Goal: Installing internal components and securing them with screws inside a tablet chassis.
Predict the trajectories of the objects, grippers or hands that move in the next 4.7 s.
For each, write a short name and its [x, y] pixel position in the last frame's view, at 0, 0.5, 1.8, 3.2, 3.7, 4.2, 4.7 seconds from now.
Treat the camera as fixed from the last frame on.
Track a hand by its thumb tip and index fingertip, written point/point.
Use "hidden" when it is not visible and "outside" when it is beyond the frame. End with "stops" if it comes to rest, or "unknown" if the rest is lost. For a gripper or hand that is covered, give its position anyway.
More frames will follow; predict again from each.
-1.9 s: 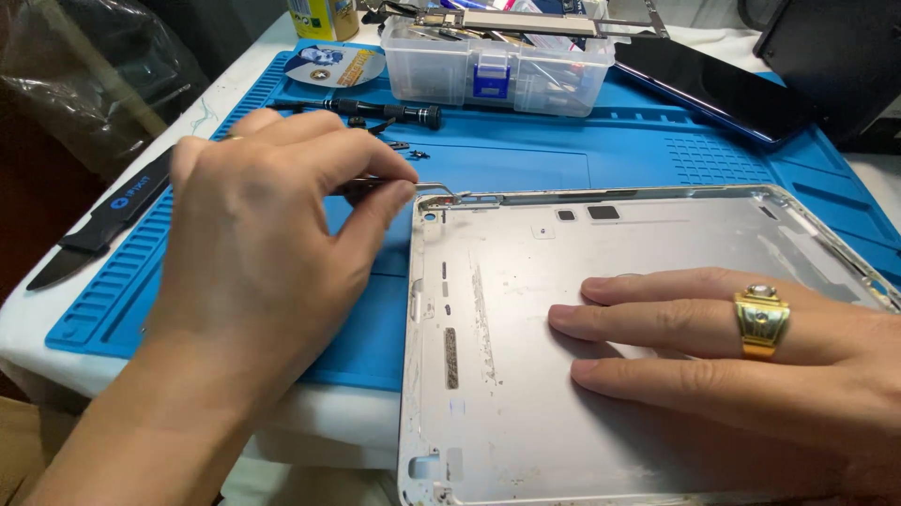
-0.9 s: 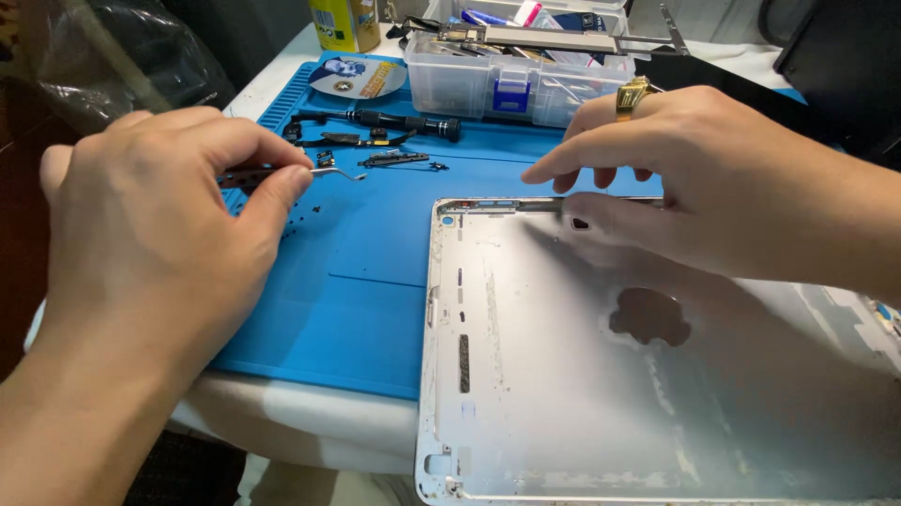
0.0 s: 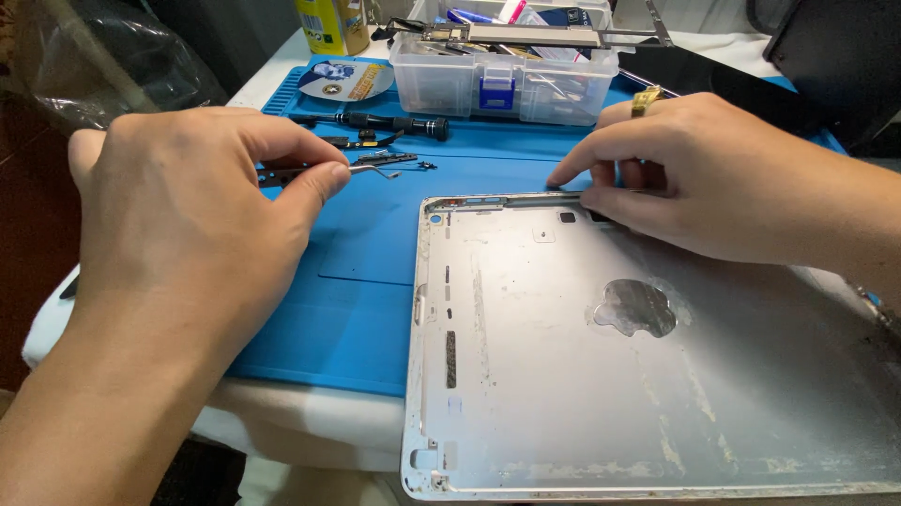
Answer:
curved-tip tweezers: [298, 174] [313, 139] [287, 143] [387, 206] [370, 199] [371, 208] [378, 216]
black antenna strip with thin cable: [384, 159] [384, 159] [386, 170] [496, 206] [485, 230] stops
tiny silver button piece: [396, 174] [398, 140] [413, 154] stops
left hand: [333, 160]/[327, 177] [343, 125]/[335, 124] [329, 136]/[314, 133] [420, 207]/[426, 215] [404, 208]/[411, 209] [399, 216]/[408, 225] [403, 222]/[408, 224]
right hand: [602, 201]/[559, 189] [604, 198]/[572, 190] [596, 195]/[565, 186] [584, 208]/[537, 183] [534, 215]/[519, 216] [527, 216]/[532, 212] [534, 217]/[539, 212]

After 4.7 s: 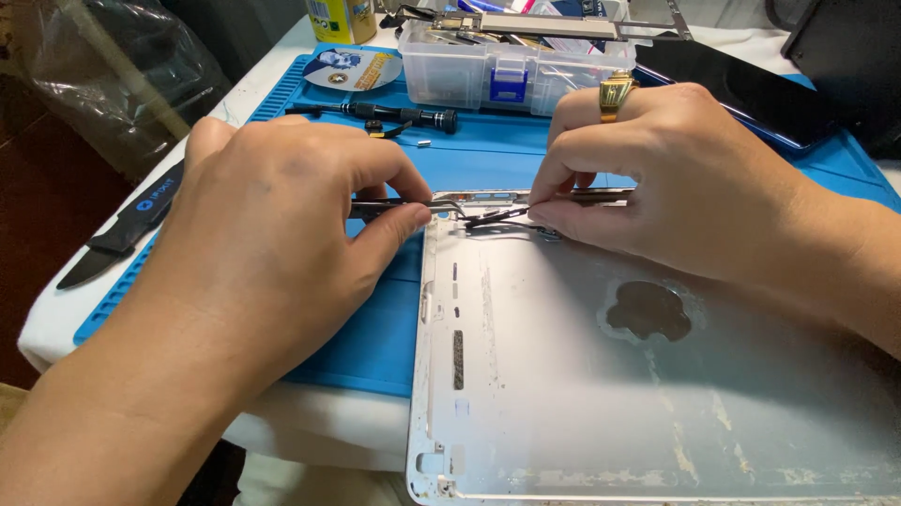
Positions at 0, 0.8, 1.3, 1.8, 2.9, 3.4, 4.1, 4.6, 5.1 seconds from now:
curved-tip tweezers: [386, 207] [400, 187] [400, 178] [398, 176] [426, 180] [408, 169] [392, 180] [391, 189] [400, 187]
black antenna strip with thin cable: [497, 216] [500, 208] [504, 202] stops
left hand: [413, 214]/[417, 216] [422, 189]/[428, 189] [416, 180]/[424, 187] [424, 178]/[433, 183] [447, 183]/[449, 187] [427, 169]/[436, 175] [413, 188]/[419, 181] [413, 194]/[423, 196] [404, 186]/[410, 198]
right hand: [548, 211]/[554, 206] [549, 204]/[554, 202] [551, 198]/[556, 196] [555, 191]/[557, 189] [556, 197]/[560, 193] stops

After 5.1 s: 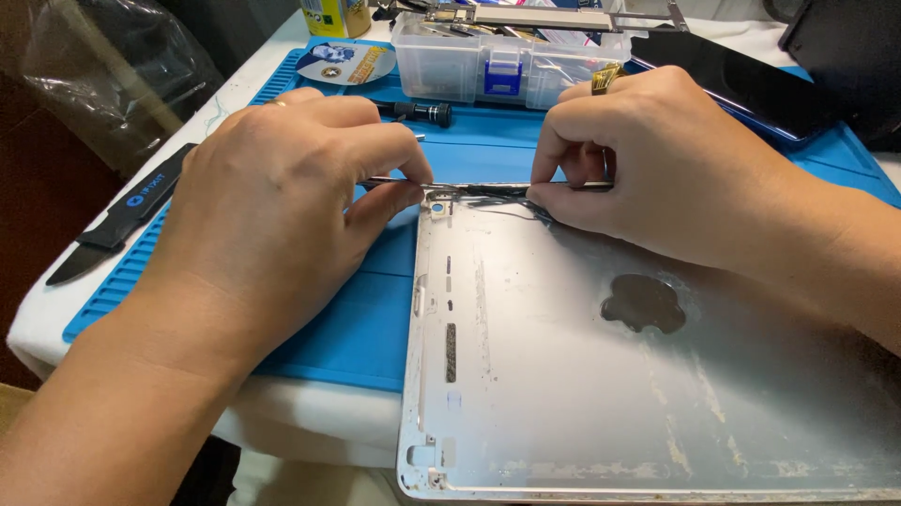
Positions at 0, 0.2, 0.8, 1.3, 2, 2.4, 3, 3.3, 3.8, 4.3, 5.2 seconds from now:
right hand: [546, 192]/[552, 192] [541, 194]/[546, 188] [535, 192]/[546, 184] [545, 194]/[537, 198] [537, 186]/[530, 178] [536, 193]/[532, 179] [530, 183]/[539, 185] [534, 181]/[533, 176] [538, 178]/[520, 179] [543, 184]/[540, 186] [542, 189]/[552, 187]

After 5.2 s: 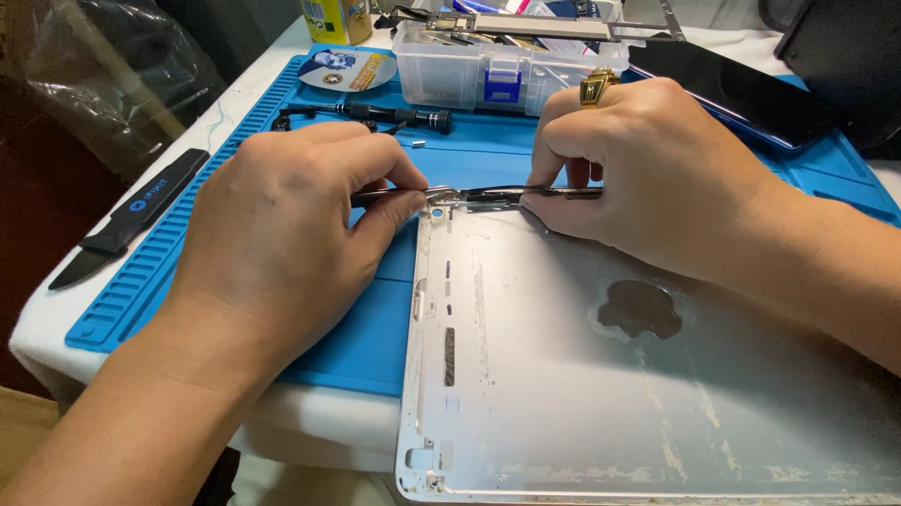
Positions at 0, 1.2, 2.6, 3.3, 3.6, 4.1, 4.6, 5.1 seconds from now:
curved-tip tweezers: [387, 195] [388, 196] [404, 190] [391, 196] [400, 196] [408, 195] [415, 194] [408, 192]
left hand: [403, 195]/[409, 198] [408, 197]/[411, 199] [416, 200]/[421, 189] [415, 198]/[423, 196] [418, 197]/[422, 197] [421, 194]/[427, 198] stops
right hand: [542, 195]/[552, 193] [527, 198]/[537, 193] [543, 209]/[533, 197] [539, 211]/[525, 184] [541, 204]/[544, 198] [533, 199]/[527, 189] [543, 198]/[539, 197] [536, 200]/[537, 196]

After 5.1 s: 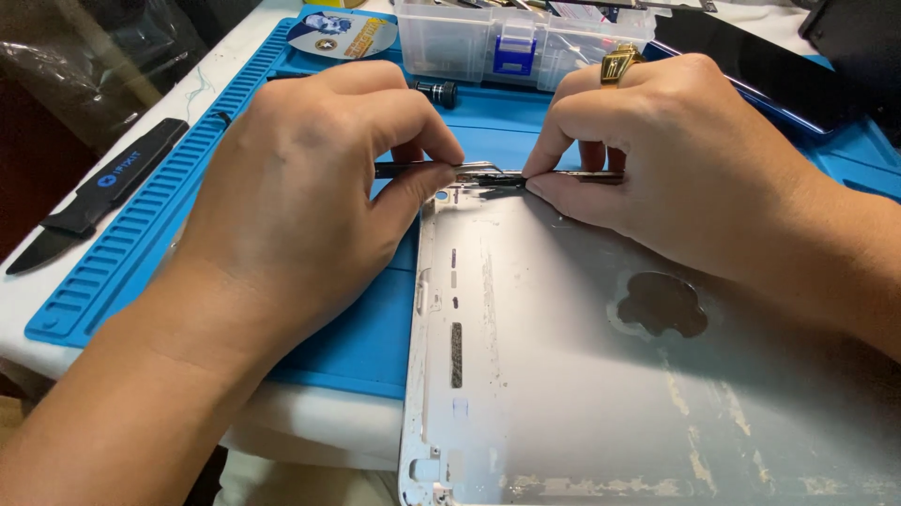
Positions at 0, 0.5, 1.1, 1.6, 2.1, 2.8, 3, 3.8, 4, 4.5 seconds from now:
curved-tip tweezers: [411, 167] [412, 169] [410, 169] [408, 168] [410, 169] [392, 158] [385, 165] [392, 165] [392, 165] [386, 114]
left hand: [428, 173]/[439, 170] [430, 169]/[441, 171] [429, 170]/[438, 170] [428, 171]/[437, 171] [430, 172]/[441, 173] [409, 159]/[416, 161] [405, 166]/[413, 165] [409, 169]/[420, 167] [409, 167]/[420, 166] [413, 116]/[403, 123]
right hand: [547, 180]/[549, 175] [546, 179]/[545, 173] [543, 179]/[546, 175] [544, 173]/[544, 170] [549, 172]/[528, 132] [545, 172]/[541, 170] stops

